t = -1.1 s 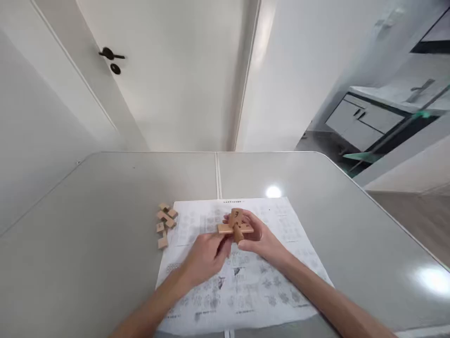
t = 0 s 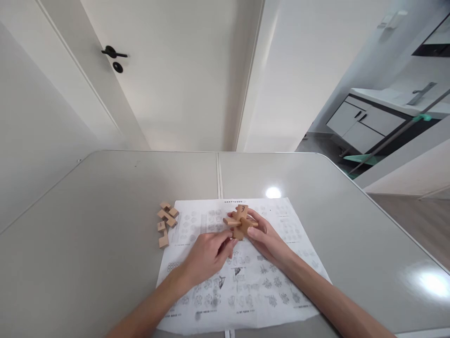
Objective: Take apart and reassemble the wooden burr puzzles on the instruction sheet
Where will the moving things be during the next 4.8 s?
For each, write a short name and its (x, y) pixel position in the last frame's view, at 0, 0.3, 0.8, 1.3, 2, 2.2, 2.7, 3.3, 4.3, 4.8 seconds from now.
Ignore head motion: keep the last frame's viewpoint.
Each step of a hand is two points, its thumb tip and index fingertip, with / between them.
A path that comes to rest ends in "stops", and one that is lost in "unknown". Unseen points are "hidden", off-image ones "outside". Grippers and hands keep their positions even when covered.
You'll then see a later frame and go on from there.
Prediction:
dark wooden cross burr puzzle: (240, 223) (261, 201) (272, 198) (284, 203) stops
light notched wooden piece: (169, 209) (169, 209) (169, 209) (169, 209) (172, 211) (173, 212) (175, 211) (218, 230) (226, 232) (232, 225)
light notched wooden piece: (163, 235) (163, 235) (163, 235) (163, 235) (163, 235) (163, 235) (163, 235) (163, 235) (212, 253) (212, 253)
left hand: (234, 240)/(234, 253) (236, 243)/(240, 246) (235, 243)/(238, 246) (235, 243)/(239, 249) (188, 205)/(179, 195) (184, 205)/(174, 195) (188, 204)/(183, 199) (200, 205)/(209, 209) (216, 261)/(214, 238) (214, 281)/(218, 242)
right hand: (248, 228)/(236, 210) (275, 196)/(258, 195) (278, 201)/(269, 199) (267, 205)/(261, 199) (277, 200)/(272, 199) (281, 199)/(276, 199) (274, 202)/(273, 203) (270, 204)/(270, 204) (236, 243)/(230, 230) (235, 240)/(232, 232)

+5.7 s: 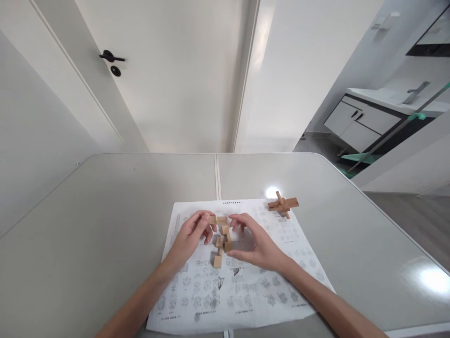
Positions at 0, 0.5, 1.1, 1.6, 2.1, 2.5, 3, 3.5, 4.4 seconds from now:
light notched wooden piece: (217, 221) (213, 212) (217, 218) (219, 226) (224, 230) (227, 228) (233, 227) (231, 221) (232, 223)
light notched wooden piece: (218, 252) (222, 258) (248, 219) (226, 236) (231, 233) (227, 238) (223, 232) (220, 226) (222, 224)
left hand: (210, 215)/(216, 220) (205, 211)/(210, 211) (208, 221)/(212, 218) (211, 228)/(218, 222) (217, 234)/(225, 225) (219, 233)/(226, 225) (221, 234)/(229, 229) (220, 231)/(226, 222) (220, 226)/(228, 230)
right hand: (229, 256)/(227, 219) (224, 279)/(219, 269) (246, 234)/(245, 234) (233, 247)/(239, 230) (224, 245)/(229, 233) (228, 249)/(220, 238) (225, 245)/(230, 246) (220, 235)/(228, 241) (221, 234)/(225, 241)

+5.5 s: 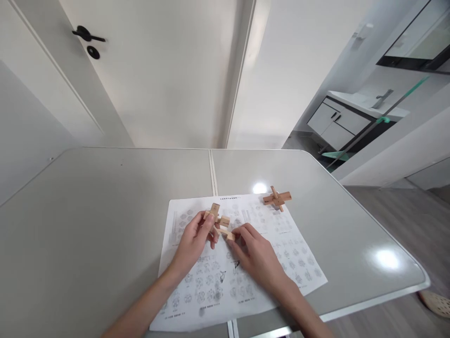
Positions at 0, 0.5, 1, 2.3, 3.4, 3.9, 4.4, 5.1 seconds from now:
light notched wooden piece: (223, 222) (219, 225) (232, 235) hidden hidden hidden hidden hidden
light notched wooden piece: (226, 234) (240, 230) (242, 242) hidden hidden hidden hidden hidden
light notched wooden piece: (213, 213) (224, 222) (236, 248) hidden hidden hidden hidden hidden
small light wooden burr puzzle: hidden hidden hidden (237, 254) (236, 254) (238, 262) (258, 242) (287, 225)
left hand: (216, 214)/(217, 224) (224, 226)/(225, 231) (232, 239)/(237, 231) (236, 268)/(247, 241) (244, 284)/(248, 239) (243, 291)/(253, 246) (242, 272)/(238, 224) (215, 227)/(218, 226)
right hand: (232, 241)/(232, 241) (248, 234)/(253, 243) (247, 237)/(247, 237) (239, 253)/(238, 260) (246, 258)/(242, 253) (245, 258)/(260, 281) (266, 242)/(277, 268) (282, 248)/(292, 269)

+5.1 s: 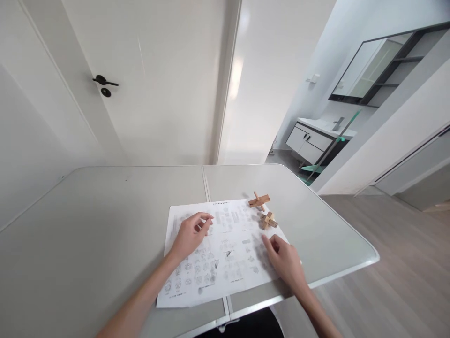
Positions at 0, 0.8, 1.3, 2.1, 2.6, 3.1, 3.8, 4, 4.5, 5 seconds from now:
left hand: (210, 220)/(212, 222) (173, 212)/(172, 213) (175, 219)/(178, 212) stops
right hand: (264, 236)/(273, 254) (258, 246)/(266, 261) stops

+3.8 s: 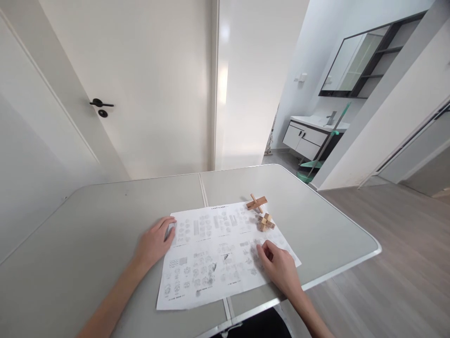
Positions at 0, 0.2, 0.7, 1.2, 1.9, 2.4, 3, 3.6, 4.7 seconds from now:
dark wooden cross burr puzzle: (257, 203) (257, 203) (257, 203) (257, 203) (256, 204) (243, 206) (218, 236) (219, 239) (235, 259)
left hand: (173, 228)/(176, 222) (172, 228)/(176, 223) (173, 228)/(177, 223) (173, 227)/(176, 224) (173, 229)/(177, 224) (173, 229)/(178, 225) (221, 262)/(219, 220) (221, 265)/(219, 222) (240, 302)/(232, 230)
right hand: (258, 247)/(266, 259) (258, 247)/(266, 259) (258, 246)/(266, 260) (258, 246)/(266, 261) (259, 204)/(267, 206) (250, 204)/(252, 202) (228, 229)/(231, 233) (230, 232)/(232, 235) (253, 256)/(247, 256)

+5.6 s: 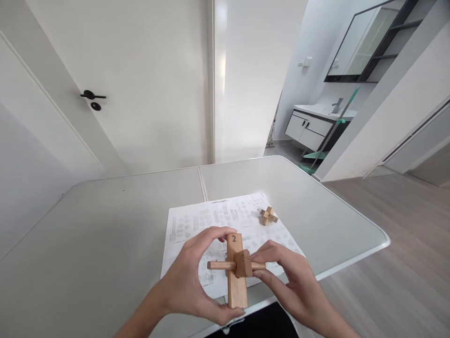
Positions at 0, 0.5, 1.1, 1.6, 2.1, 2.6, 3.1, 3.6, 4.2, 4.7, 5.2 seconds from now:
dark wooden cross burr puzzle: (238, 267) (228, 268) (238, 225) (244, 223) (236, 227) (234, 234) (233, 232) (242, 238) (239, 234) (231, 232) (228, 236)
left hand: (237, 310)/(236, 236) (227, 313)/(224, 231) (242, 251)/(228, 207) (241, 226)/(241, 249) (232, 230)/(221, 257) (227, 233)/(219, 257) (225, 232)/(221, 255) (232, 234)/(229, 259) (247, 255)/(244, 210) (239, 253)/(232, 208) (233, 264)/(229, 214)
right hand: (255, 271)/(251, 270) (252, 273)/(244, 273) (249, 231)/(248, 236) (252, 232)/(248, 235) (248, 234)/(244, 239) (245, 241)/(244, 246) (244, 261)/(246, 223) (242, 272)/(238, 217) (242, 244)/(237, 218) (240, 242)/(234, 215) (245, 234)/(238, 235)

